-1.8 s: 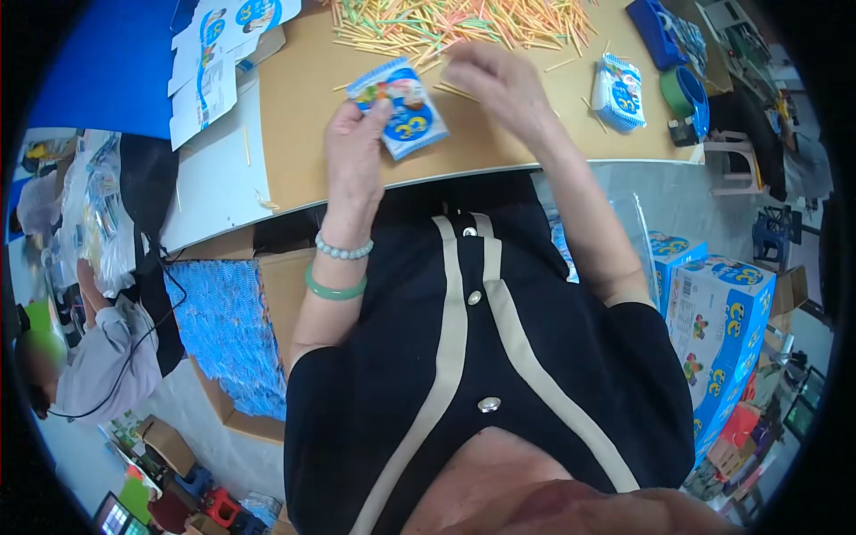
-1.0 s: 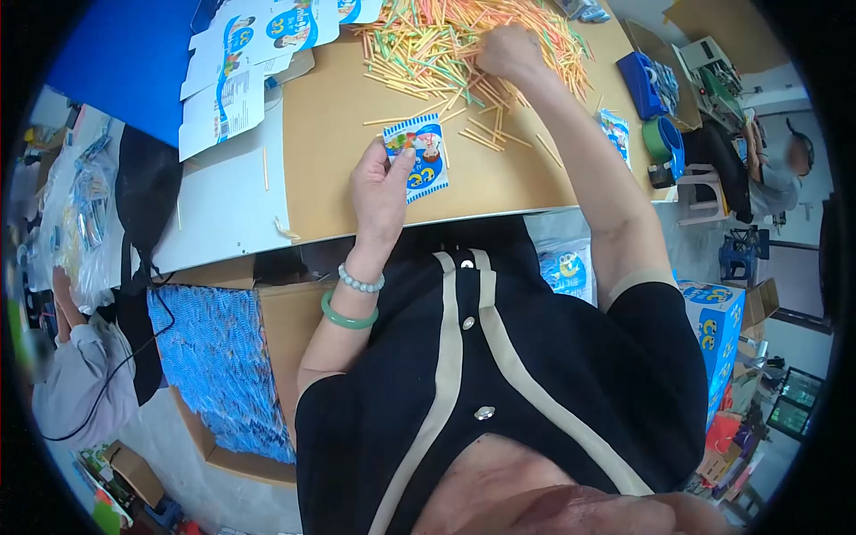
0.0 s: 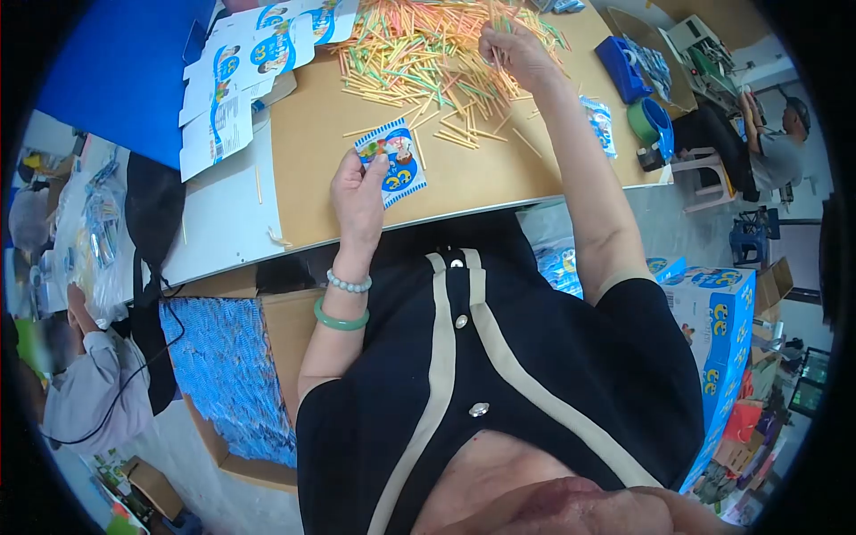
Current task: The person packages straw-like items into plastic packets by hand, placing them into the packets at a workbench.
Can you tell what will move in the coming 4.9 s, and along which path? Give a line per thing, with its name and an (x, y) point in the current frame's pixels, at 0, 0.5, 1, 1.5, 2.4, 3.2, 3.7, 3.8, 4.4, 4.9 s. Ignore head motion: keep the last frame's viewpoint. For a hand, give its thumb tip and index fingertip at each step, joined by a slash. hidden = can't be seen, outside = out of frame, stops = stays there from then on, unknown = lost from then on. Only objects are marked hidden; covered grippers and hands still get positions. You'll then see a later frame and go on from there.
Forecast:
blue printed plastic packet: (393, 162) (433, 115) (448, 119) (378, 129) (383, 141) (446, 156) (487, 170) (488, 171) (492, 174) (509, 191)
bunch of colored straws: (500, 48) (483, 73) (465, 100) (446, 129) hidden (507, 151) (538, 139) (538, 141) (551, 142) (539, 164)
left hand: (384, 155)/(385, 143) (425, 102)/(432, 89) (436, 102)/(443, 88) (360, 116)/(362, 104) (384, 140)/(384, 141) (444, 147)/(445, 148) (483, 158)/(479, 159) (485, 161)/(484, 161) (499, 168)/(494, 170) (519, 178)/(518, 177)
right hand: (484, 35)/(482, 38) (414, 118)/(404, 106) (395, 136)/(394, 112) (410, 134)/(412, 114) (431, 143)/(428, 138) (506, 133)/(507, 137) (549, 105)/(541, 102) (550, 115)/(539, 112) (575, 122)/(565, 119) (551, 141)/(540, 143)

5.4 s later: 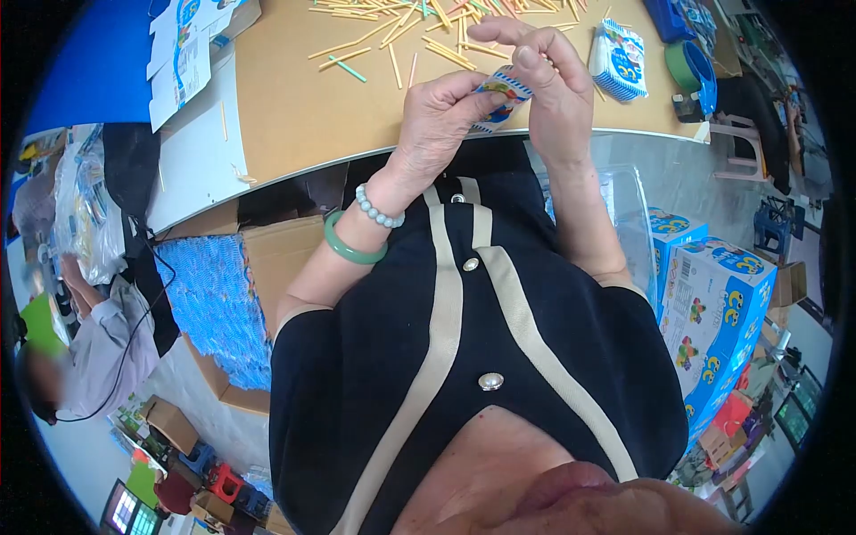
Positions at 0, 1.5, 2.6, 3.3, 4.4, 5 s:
blue printed plastic packet: (499, 100) (507, 109) (550, 226) hidden hidden hidden
left hand: (501, 97)/(508, 92) (516, 91)/(520, 74) (545, 138)/(544, 131) (425, 96)/(418, 92) (409, 43)/(388, 23) (372, 50)/(363, 36)
right hand: (526, 51)/(506, 55) (530, 115)/(525, 93) (562, 238)/(563, 238) (522, 76)/(533, 65) (457, 19)/(466, 11) outside

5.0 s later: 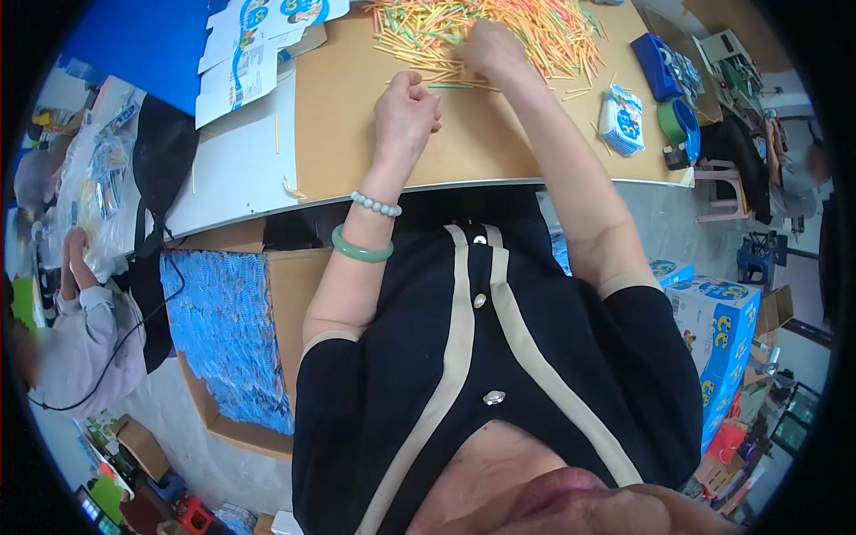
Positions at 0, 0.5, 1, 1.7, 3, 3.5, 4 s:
bunch of colored straws: hidden hidden (551, 17) hidden (521, 104) (532, 104) (552, 103)
left hand: (435, 96)/(425, 81) (430, 98)/(424, 87) (431, 95)/(428, 85) (524, 90)/(511, 68) (508, 88)/(501, 83) (517, 94)/(514, 96) (496, 75)/(486, 72)
right hand: (458, 51)/(477, 45) (489, 34)/(504, 29) outside/(534, 2) (462, 106)/(467, 93) (527, 63)/(521, 61) (527, 76)/(518, 52) (554, 75)/(549, 60)

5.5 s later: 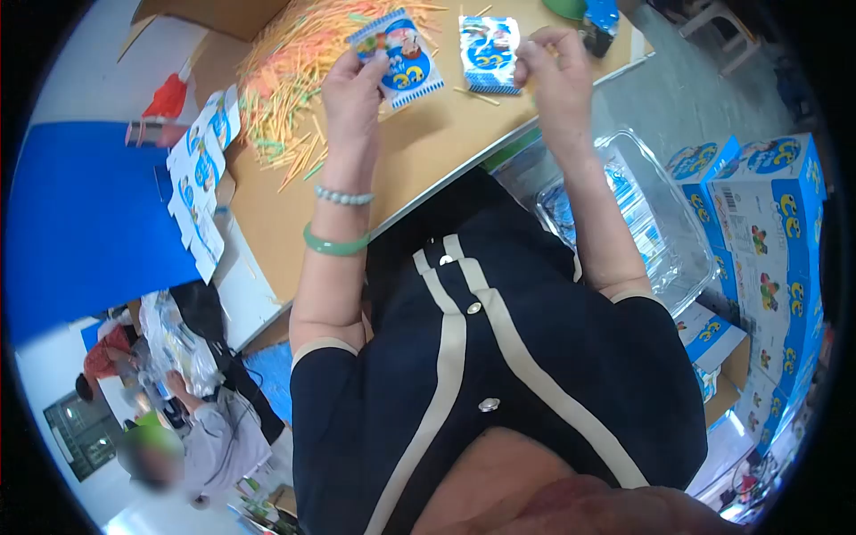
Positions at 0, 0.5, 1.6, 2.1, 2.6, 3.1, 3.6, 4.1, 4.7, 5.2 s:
blue printed plastic packet: (399, 59) (308, 192) (337, 207) (349, 206) (350, 208) (347, 207) (344, 205) (321, 202) (355, 172) (487, 181)
bunch of colored straws: (523, 70) hidden (290, 195) (320, 176) (328, 172) (327, 180) (323, 185) hidden hidden hidden
left hand: (382, 58)/(388, 53) (306, 181)/(309, 164) (348, 190)/(346, 198) (361, 194)/(359, 200) (362, 195)/(359, 203) (358, 195)/(358, 201) (354, 189)/(351, 190) (335, 183)/(333, 175) (360, 180)/(350, 156) (458, 177)/(459, 155)
right hand: (523, 47)/(524, 43) (399, 140)/(397, 138) (278, 179)/(283, 169) (321, 129)/(314, 135) (314, 137)/(318, 137) (319, 149)/(319, 152) (305, 170)/(311, 171) (321, 192)/(300, 173) (379, 163)/(376, 158) (511, 181)/(508, 171)

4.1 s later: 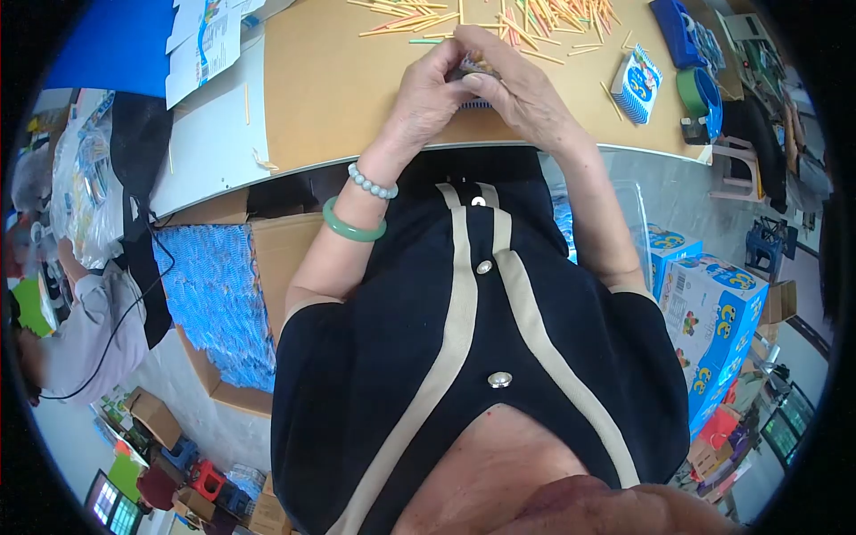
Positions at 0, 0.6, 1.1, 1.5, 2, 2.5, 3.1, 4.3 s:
blue printed plastic packet: (475, 80) (522, 81) (625, 176) (556, 251) hidden hidden hidden hidden
blue printed plastic packet: (639, 83) (639, 83) (639, 83) (639, 83) (639, 83) (640, 82) (516, 80) (389, 70)
left hand: (484, 73)/(486, 64) (521, 92)/(525, 64) (621, 163)/(629, 149) (595, 147)/(598, 136) (557, 104)/(558, 99) (495, 88)/(494, 84) (525, 67)/(527, 59) (390, 64)/(397, 50)
right hand: (477, 70)/(467, 35) (533, 91)/(529, 83) (630, 189)/(627, 179) (562, 263)/(562, 256) (591, 211)/(587, 202) (644, 85)/(654, 96) (540, 70)/(528, 79) outside

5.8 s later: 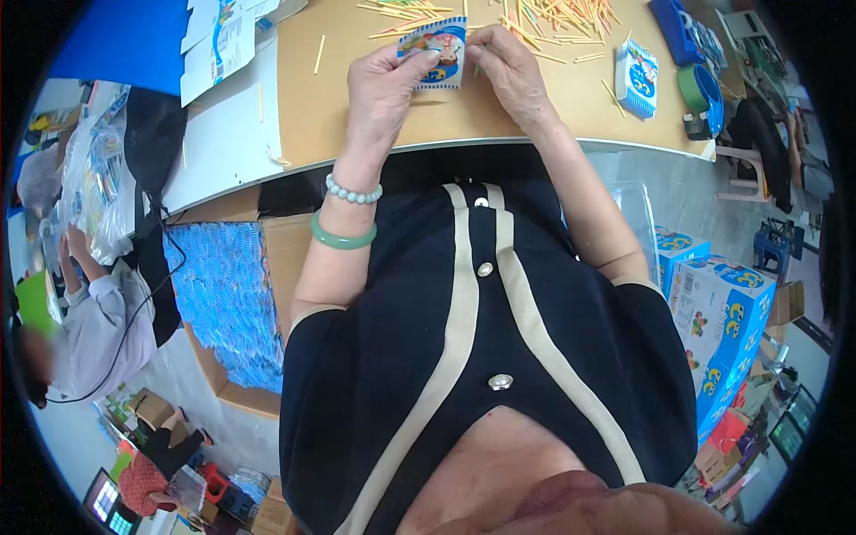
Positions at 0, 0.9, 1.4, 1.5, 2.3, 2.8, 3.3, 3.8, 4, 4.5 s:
blue printed plastic packet: (435, 55) (455, 54) (485, 59) (491, 58) (516, 93) (536, 106) (536, 111) (536, 119) (537, 120) (524, 110)
bunch of colored straws: hidden (520, 86) (516, 101) (516, 97) (571, 59) (569, 70) (569, 77) (577, 95) (582, 102) hidden
left hand: (430, 52)/(439, 43) (461, 49)/(462, 45) (485, 69)/(479, 63) (485, 73)/(477, 67) (505, 94)/(506, 91) (530, 109)/(530, 108) (533, 110)/(536, 105) (531, 116)/(534, 111) (530, 118)/(535, 114) (538, 101)/(541, 85)
right hand: (471, 53)/(466, 51) (512, 62)/(497, 59) (499, 68)/(484, 66) (496, 65)/(481, 64) (609, 42)/(593, 36) (610, 42)/(594, 41) (605, 58)/(593, 56) (607, 76)/(595, 80) (608, 79)/(597, 86) (536, 55)/(524, 49)

